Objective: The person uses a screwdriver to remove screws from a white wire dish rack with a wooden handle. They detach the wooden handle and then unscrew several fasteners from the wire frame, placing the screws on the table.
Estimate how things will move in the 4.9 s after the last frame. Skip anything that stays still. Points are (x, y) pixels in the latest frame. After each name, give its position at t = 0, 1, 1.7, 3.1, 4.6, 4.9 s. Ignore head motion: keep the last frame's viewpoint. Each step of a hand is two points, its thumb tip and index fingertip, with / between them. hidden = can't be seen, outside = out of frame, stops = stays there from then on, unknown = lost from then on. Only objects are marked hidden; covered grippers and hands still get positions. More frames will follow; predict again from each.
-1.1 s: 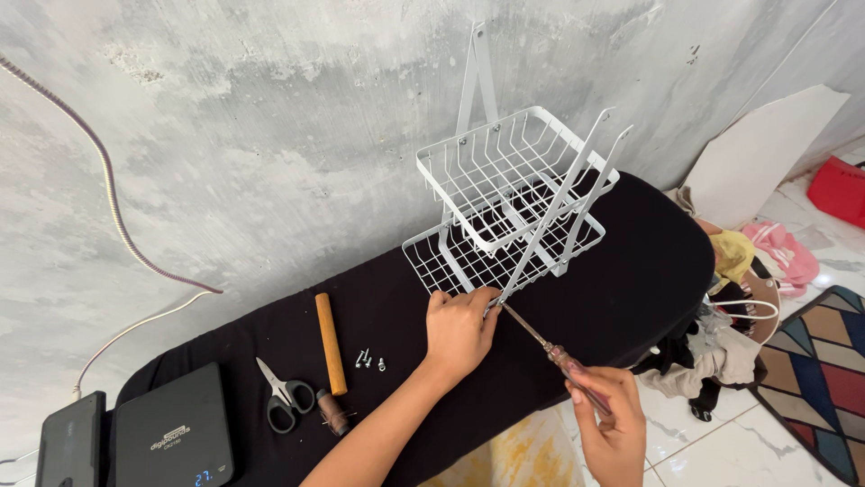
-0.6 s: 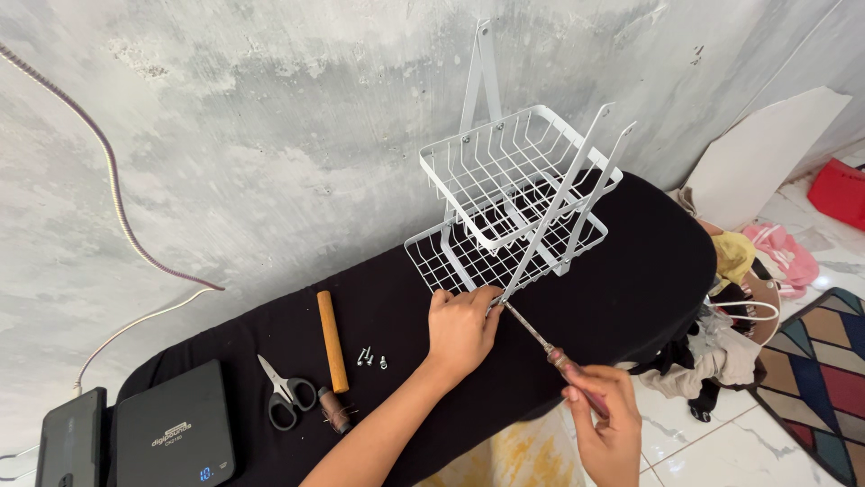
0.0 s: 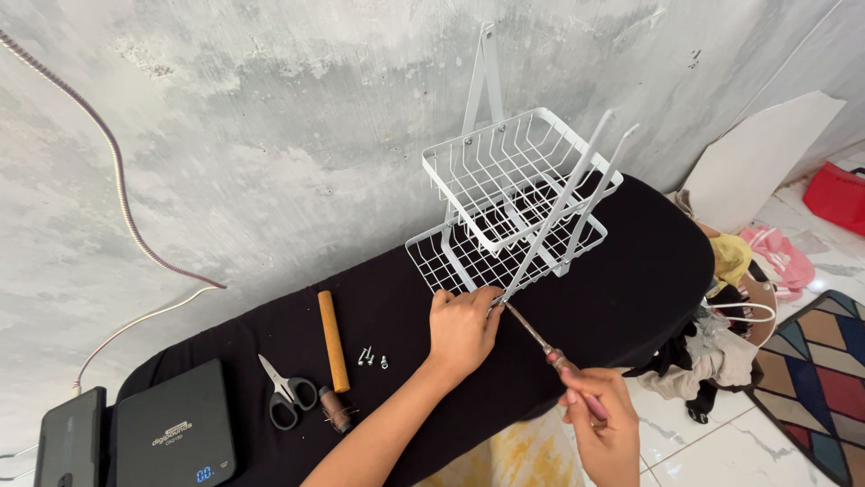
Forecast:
right hand: (570, 392)/(566, 376) (607, 379)/(590, 371) (579, 388)/(577, 371) (591, 376)/(586, 361) (588, 382)/(603, 357) (578, 384)/(581, 373)

